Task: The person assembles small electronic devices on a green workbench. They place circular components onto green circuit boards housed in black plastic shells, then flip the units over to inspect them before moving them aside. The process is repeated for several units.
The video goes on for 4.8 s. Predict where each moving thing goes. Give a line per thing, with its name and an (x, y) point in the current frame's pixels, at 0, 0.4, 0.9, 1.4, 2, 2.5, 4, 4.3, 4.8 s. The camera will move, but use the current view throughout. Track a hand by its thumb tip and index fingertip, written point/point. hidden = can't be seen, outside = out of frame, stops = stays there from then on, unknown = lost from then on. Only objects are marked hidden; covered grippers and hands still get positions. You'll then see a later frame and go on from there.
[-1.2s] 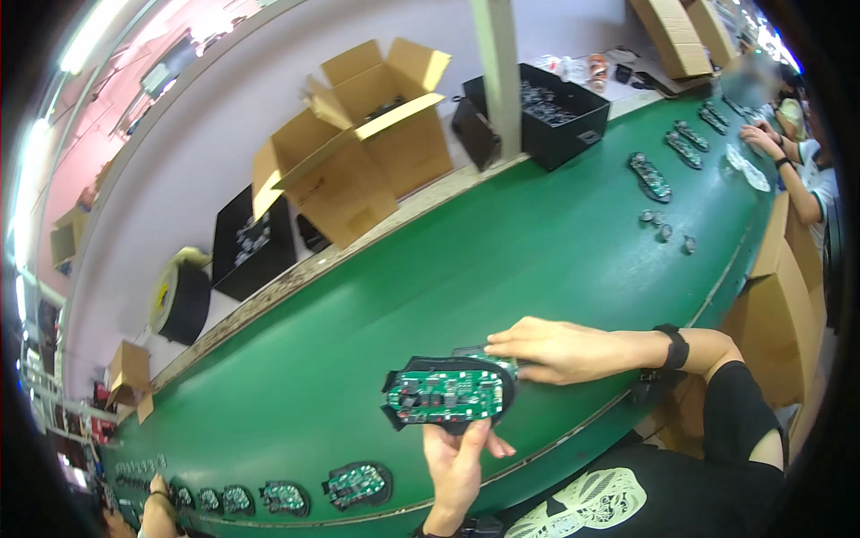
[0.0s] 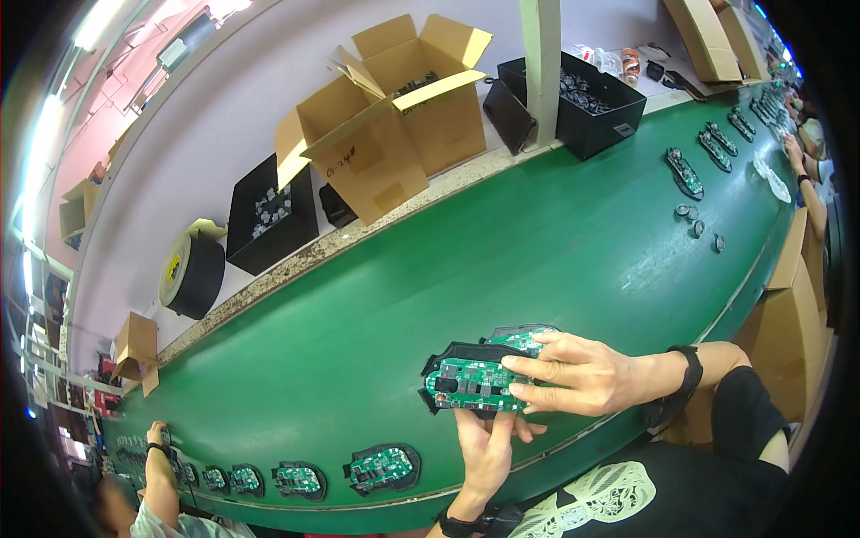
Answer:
green circuit board: (481, 385) (487, 371) (436, 317) (385, 353) (276, 351) stops
black plastic mouse base shell: (477, 377) (488, 380) (482, 391) (366, 442) (373, 428) (375, 428) (327, 482) (326, 480) (324, 419)
small clear plastic lens: hidden hidden hidden hidden (383, 427) (385, 427) hidden (283, 398) (347, 374)
left hand: (508, 402)/(488, 382) (515, 404)/(506, 381) (502, 421)/(489, 392) (390, 462)/(377, 445) (397, 450)/(387, 425) (404, 448)/(389, 429) (350, 492)/(334, 483) (348, 490)/(336, 480) (349, 445)/(343, 430)
right hand: (533, 405)/(518, 386) (550, 393)/(528, 378) (503, 330)/(492, 316) (404, 374)/(387, 366) (386, 426)/(370, 413) (388, 426)/(368, 414) (302, 376)/(317, 375) (284, 398)/(291, 388) (324, 416)/(342, 417)

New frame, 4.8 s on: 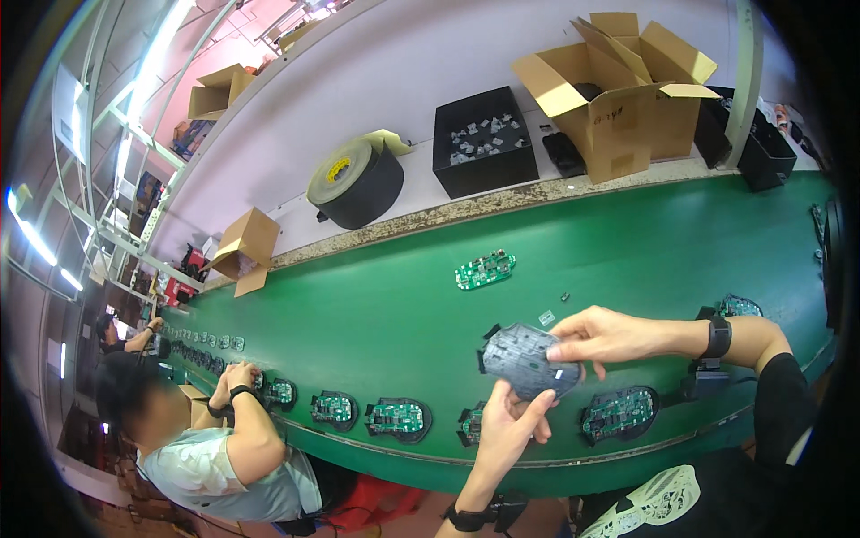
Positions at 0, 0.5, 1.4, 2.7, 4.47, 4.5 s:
green circuit board: (485, 269) (508, 261) (346, 336) hidden hidden hidden
black plastic mouse base shell: (529, 360) (634, 300) (621, 314) (565, 73) hidden hidden
left hand: (550, 393)/(537, 377) (505, 286)/(499, 244) (330, 338)/(299, 335) (539, 40)/(478, 51) (347, 332)/(329, 316) (356, 331)/(338, 312)
right hand: (549, 355)/(546, 362) (657, 301)/(652, 304) (647, 321)/(635, 316) (761, 306)/(755, 292) (764, 277)/(758, 272) (763, 276)/(757, 271)

